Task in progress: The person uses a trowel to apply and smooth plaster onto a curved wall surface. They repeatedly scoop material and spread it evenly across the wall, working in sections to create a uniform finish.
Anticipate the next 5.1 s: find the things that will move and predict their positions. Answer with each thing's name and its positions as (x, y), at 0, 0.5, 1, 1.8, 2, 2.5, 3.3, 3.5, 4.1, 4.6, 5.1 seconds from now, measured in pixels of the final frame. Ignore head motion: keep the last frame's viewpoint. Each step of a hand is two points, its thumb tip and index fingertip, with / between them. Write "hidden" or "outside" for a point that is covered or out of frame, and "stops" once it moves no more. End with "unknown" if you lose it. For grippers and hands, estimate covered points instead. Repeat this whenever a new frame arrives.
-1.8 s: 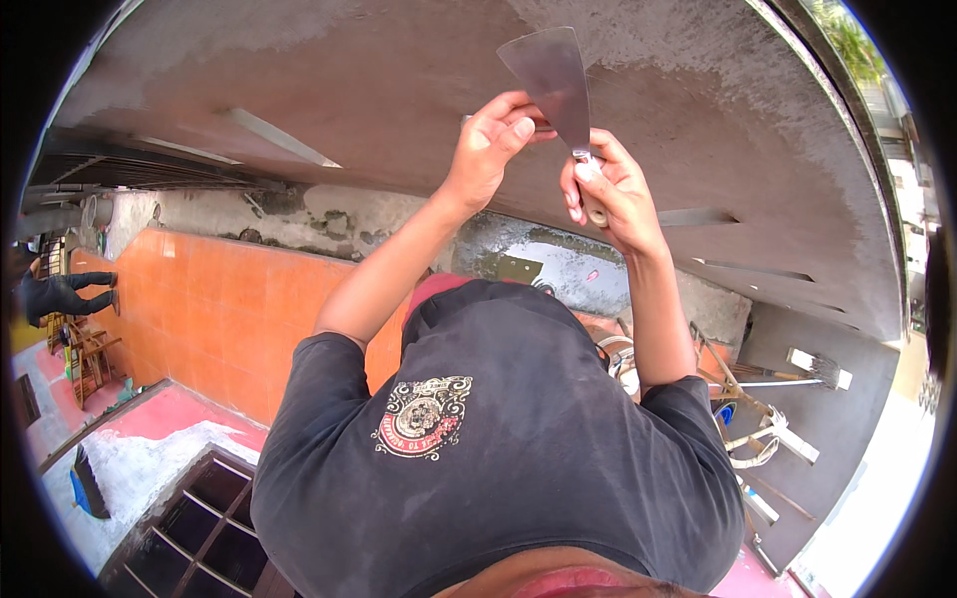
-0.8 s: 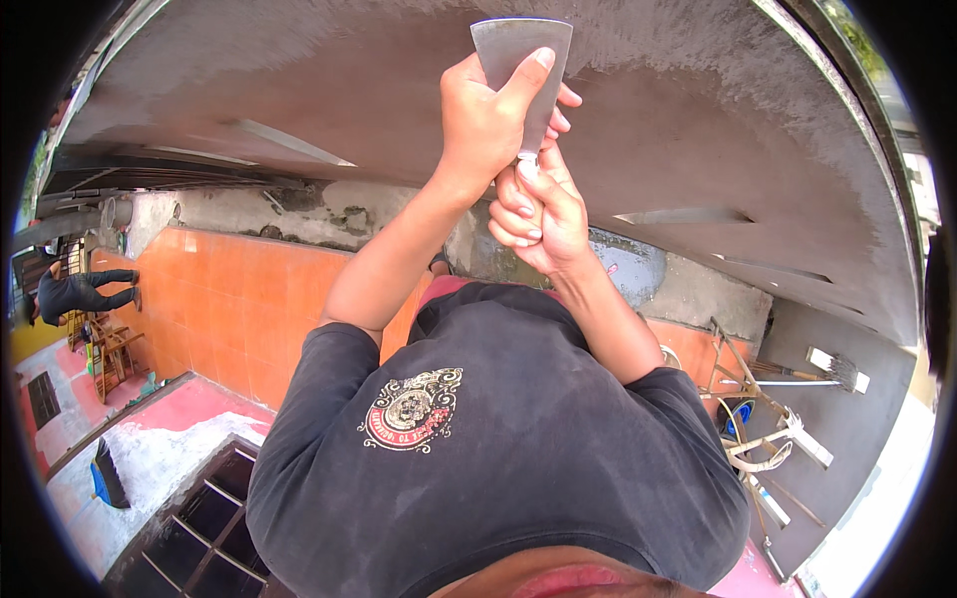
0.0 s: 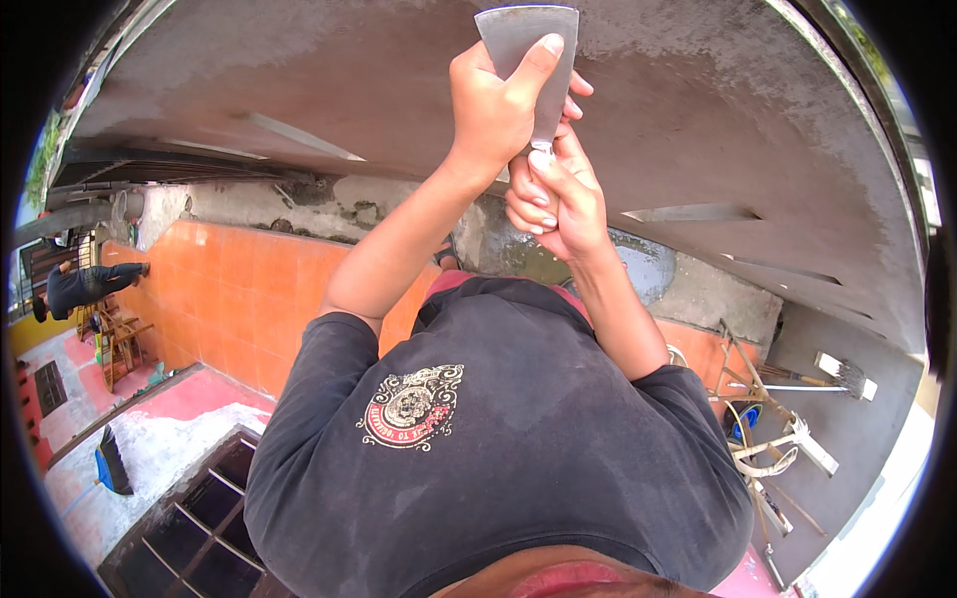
metal scraper trowel with wooden handle: (544, 105) (580, 64) (608, 64) (661, 210) (680, 222) (716, 268) (624, 140) (623, 135) (635, 117) (625, 132) (643, 109)
left hand: (555, 42)/(566, 53) (521, 140)/(547, 151) (561, 183)/(578, 195) (628, 245)/(656, 251) (644, 265)/(660, 254) (638, 262)/(652, 249) (627, 79)/(630, 96) (623, 76)/(625, 97) (636, 53)/(635, 81) (634, 71)/(632, 93) (640, 58)/(634, 87)
right hand: (544, 154)/(529, 128) (624, 111)/(597, 89) (620, 122)/(602, 92) (637, 245)/(650, 242) (658, 251)/(669, 242) (691, 278)/(682, 262) (638, 163)/(618, 165) (633, 161)/(620, 168) (645, 141)/(631, 155) (630, 158)/(621, 174) (644, 146)/(628, 160)

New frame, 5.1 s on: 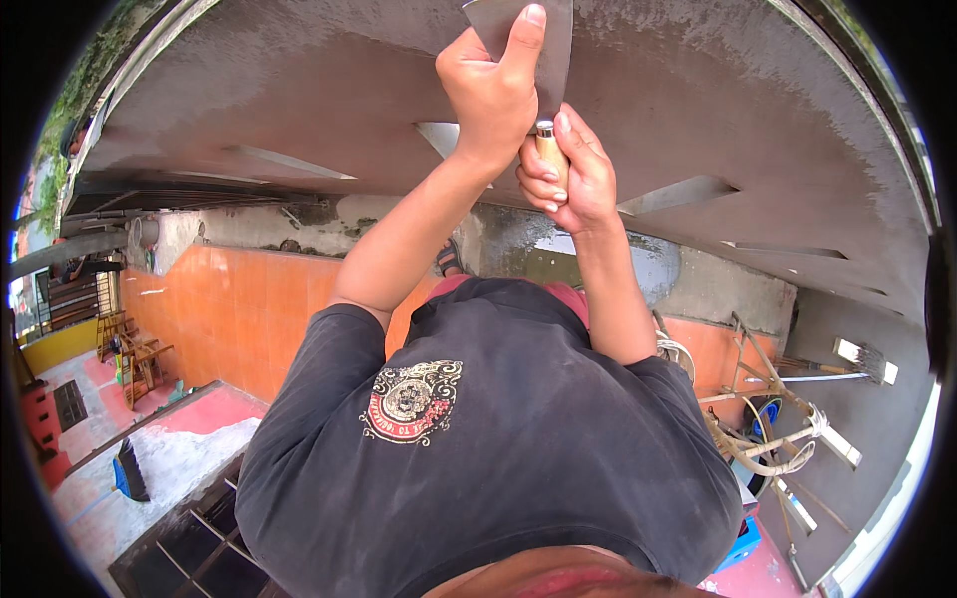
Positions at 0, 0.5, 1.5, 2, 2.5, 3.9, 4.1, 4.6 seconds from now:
metal scraper trowel with wooden handle: (547, 85) (541, 110) (528, 84) (527, 117) (534, 118) (525, 110) (530, 81) (531, 109)
left hand: (525, 35)/(531, 66) (529, 25)/(537, 50) (518, 26)/(527, 45) (522, 43)/(531, 63) (525, 54)/(529, 75) (516, 44)/(526, 68) (518, 20)/(528, 34) (525, 25)/(534, 35)
right hand: (562, 123)/(547, 141) (560, 121)/(544, 140) (550, 122)/(539, 142) (544, 140)/(527, 156) (546, 142)/(539, 161) (543, 146)/(531, 168) (550, 121)/(538, 143) (548, 126)/(533, 145)

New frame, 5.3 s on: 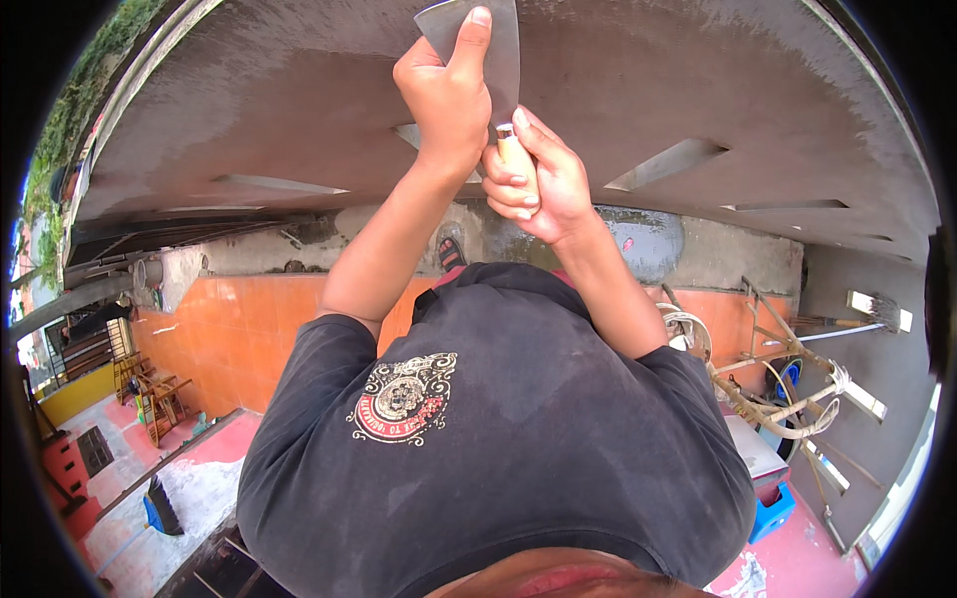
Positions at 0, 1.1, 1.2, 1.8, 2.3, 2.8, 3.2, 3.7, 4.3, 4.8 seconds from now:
metal scraper trowel with wooden handle: (501, 87) (490, 54) (501, 85) (545, 140) (640, 174) (630, 185) (467, 222) (514, 186) (584, 139) (546, 107)
left hand: (477, 21)/(488, 27) (453, 1)/(469, 16) (470, 49)/(484, 61) (546, 169)/(591, 170) (624, 241)/(632, 204) (581, 226)/(618, 224) (483, 228)/(520, 227) (469, 203)/(495, 187) (535, 94)/(570, 96) (491, 59)/(538, 65)
right hand: (525, 115)/(512, 137) (529, 85)/(508, 97) (539, 116)/(512, 111) (554, 189)/(540, 164) (631, 215)/(637, 190) (615, 215)/(628, 203) (493, 247)/(500, 231) (520, 233)/(520, 193) (626, 171)/(588, 137) (587, 136)/(559, 121)

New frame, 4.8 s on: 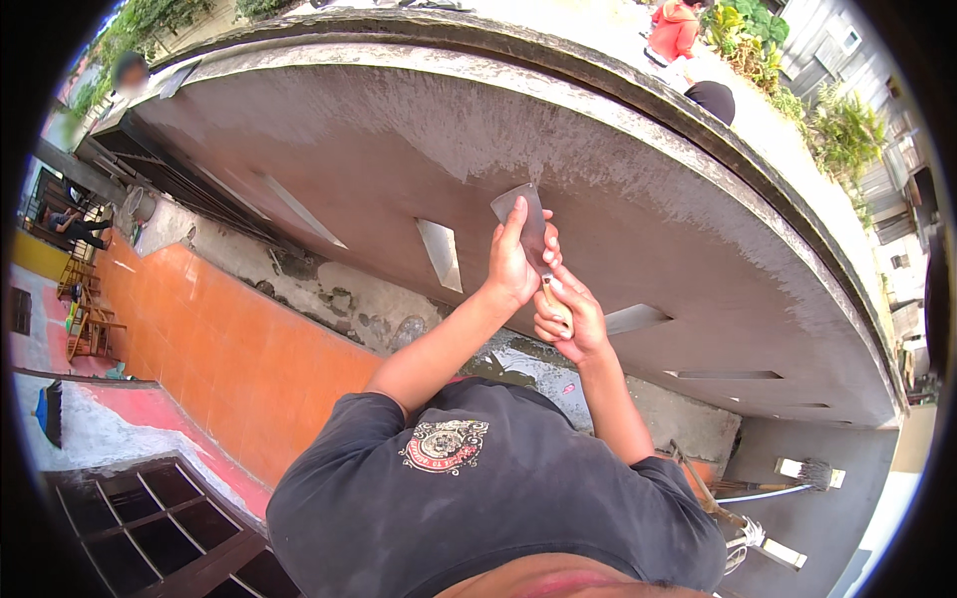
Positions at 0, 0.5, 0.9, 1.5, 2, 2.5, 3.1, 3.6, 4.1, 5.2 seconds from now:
metal scraper trowel with wooden handle: (535, 250) (515, 239) (517, 242) (518, 246) (505, 229) (512, 243) (509, 243) (504, 237) stops
left hand: (512, 199)/(543, 215) (495, 196)/(525, 217) (497, 198)/(524, 220) (497, 193)/(525, 217) (486, 185)/(514, 208) (503, 188)/(520, 218) (502, 187)/(517, 217) (497, 179)/(513, 207) stops
right hand: (557, 280)/(541, 263) (536, 278)/(517, 262) (531, 280)/(512, 262) (529, 279)/(512, 261) (526, 276)/(509, 259) (521, 279)/(503, 261) (520, 278)/(502, 256) stops

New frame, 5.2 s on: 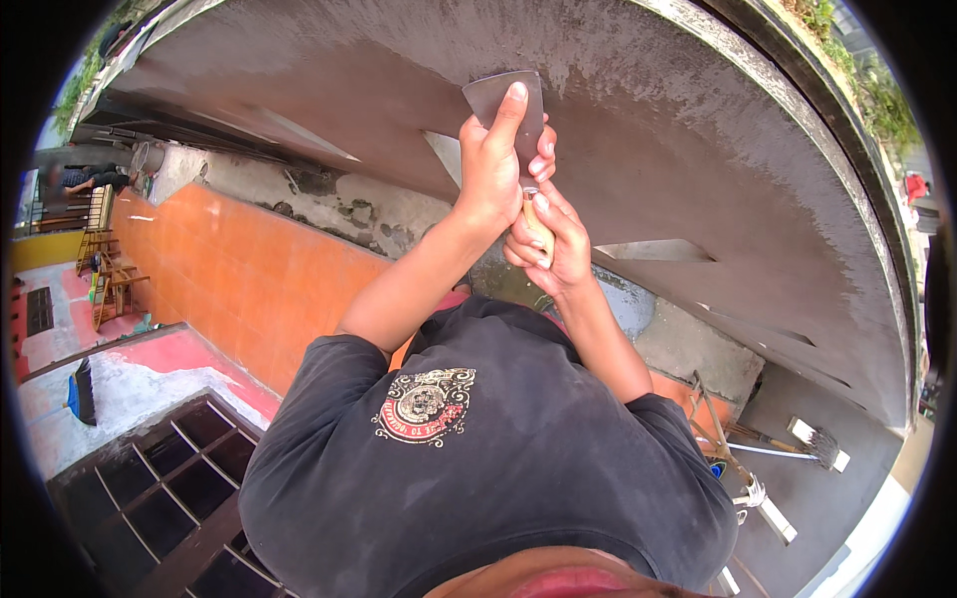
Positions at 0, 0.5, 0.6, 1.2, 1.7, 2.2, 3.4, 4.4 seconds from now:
metal scraper trowel with wooden handle: (523, 151) (532, 147) (528, 140) (547, 161) (659, 201) (695, 362) (477, 214) (518, 223)
left hand: (516, 86)/(534, 119) (524, 76)/(543, 114) (518, 76)/(540, 110) (479, 141)/(554, 146) (576, 232)/(627, 232) (579, 320)/(601, 327) (328, 304)/(356, 271) (456, 294)/(496, 252)
right hand: (543, 197)/(519, 171) (551, 191)/(524, 163) (552, 194)/(525, 166) (561, 225)/(542, 169) (625, 233)/(662, 209) (632, 351)/(674, 362) (460, 267)/(469, 242) (473, 261)/(491, 249)

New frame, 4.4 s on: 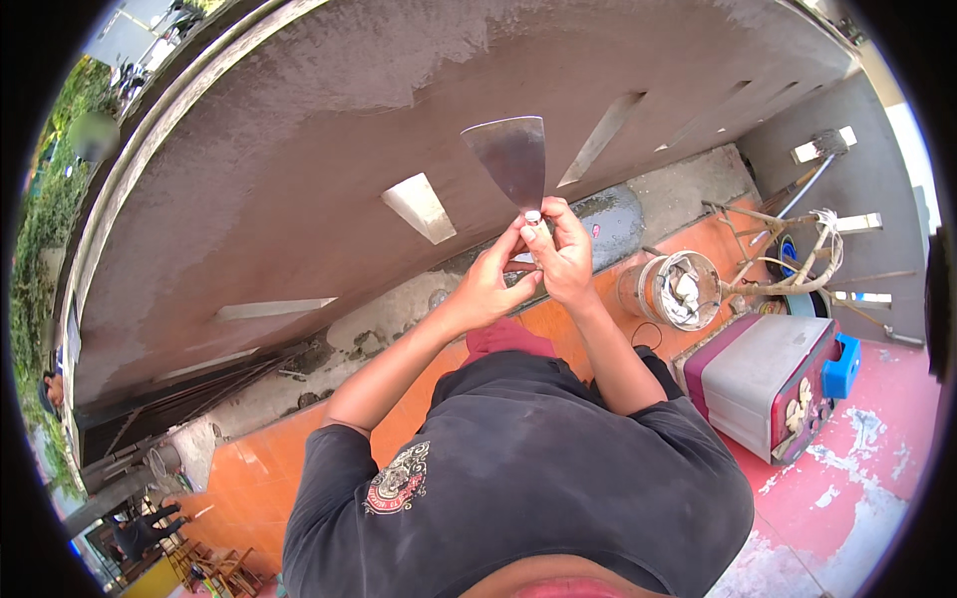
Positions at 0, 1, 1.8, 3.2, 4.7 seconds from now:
metal scraper trowel with wooden handle: (522, 181) (509, 180) (444, 122) (464, 117) (351, 436)
left hand: (531, 275)/(525, 219) (509, 252)/(516, 212) (458, 201)/(465, 169) (481, 192)/(488, 169) (397, 437)/(392, 432)
right hand: (521, 234)/(523, 216) (500, 189)/(514, 142) (442, 130)/(441, 85) (456, 121)/(463, 68) (367, 445)/(342, 435)

